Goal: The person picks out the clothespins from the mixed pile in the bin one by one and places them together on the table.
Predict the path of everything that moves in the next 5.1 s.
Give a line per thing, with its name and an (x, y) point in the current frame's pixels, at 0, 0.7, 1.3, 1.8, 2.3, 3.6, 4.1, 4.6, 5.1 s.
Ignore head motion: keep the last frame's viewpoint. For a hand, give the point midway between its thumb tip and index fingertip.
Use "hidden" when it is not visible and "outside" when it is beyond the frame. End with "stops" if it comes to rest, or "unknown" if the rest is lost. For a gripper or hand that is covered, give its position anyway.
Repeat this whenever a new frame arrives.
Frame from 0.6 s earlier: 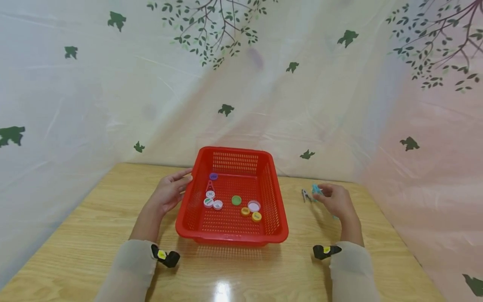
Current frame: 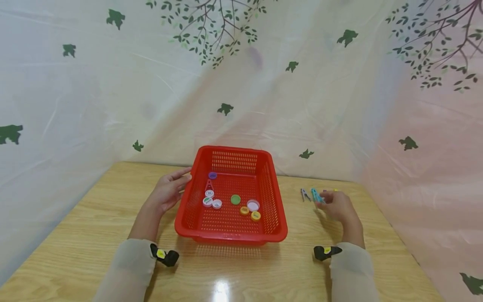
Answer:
light blue clothespin: (319, 199) (319, 204) (319, 205) (320, 206) (321, 210) stops
right hand: (319, 200) (318, 206) (319, 207) (320, 207) (317, 199) (299, 171) (283, 159) (261, 155) (237, 157)

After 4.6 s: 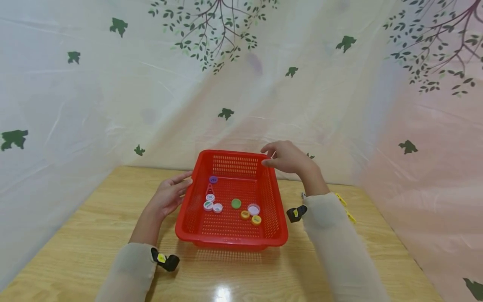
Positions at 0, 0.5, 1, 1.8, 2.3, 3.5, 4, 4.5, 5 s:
right hand: (262, 159) (237, 161) (216, 170) (209, 188) (209, 195) (211, 197) stops

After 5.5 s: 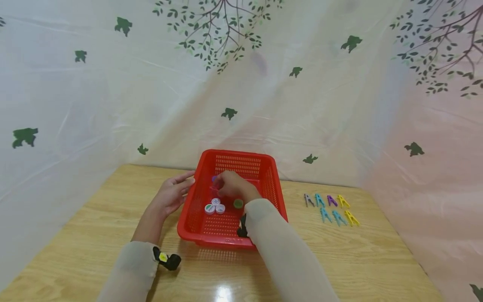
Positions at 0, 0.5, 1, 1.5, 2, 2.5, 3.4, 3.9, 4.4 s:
red clothespin: (214, 188) (213, 180) (211, 170) (213, 157) (223, 148) (234, 143) (268, 150) (283, 162) (297, 176)
right hand: (214, 191) (213, 184) (212, 174) (214, 161) (223, 151) (233, 147) (266, 153) (281, 165) (296, 180)

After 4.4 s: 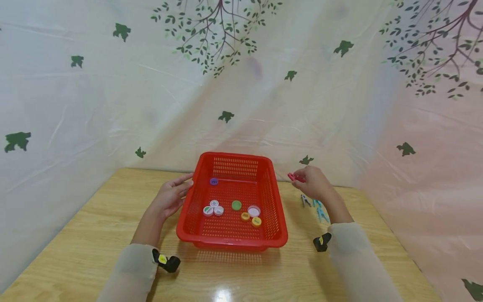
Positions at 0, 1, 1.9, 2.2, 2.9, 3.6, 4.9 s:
red clothespin: (294, 177) (310, 199) (311, 210) (310, 212) stops
right hand: (292, 180) (311, 203) (310, 214) (308, 216) (309, 217) (307, 216) (300, 193)

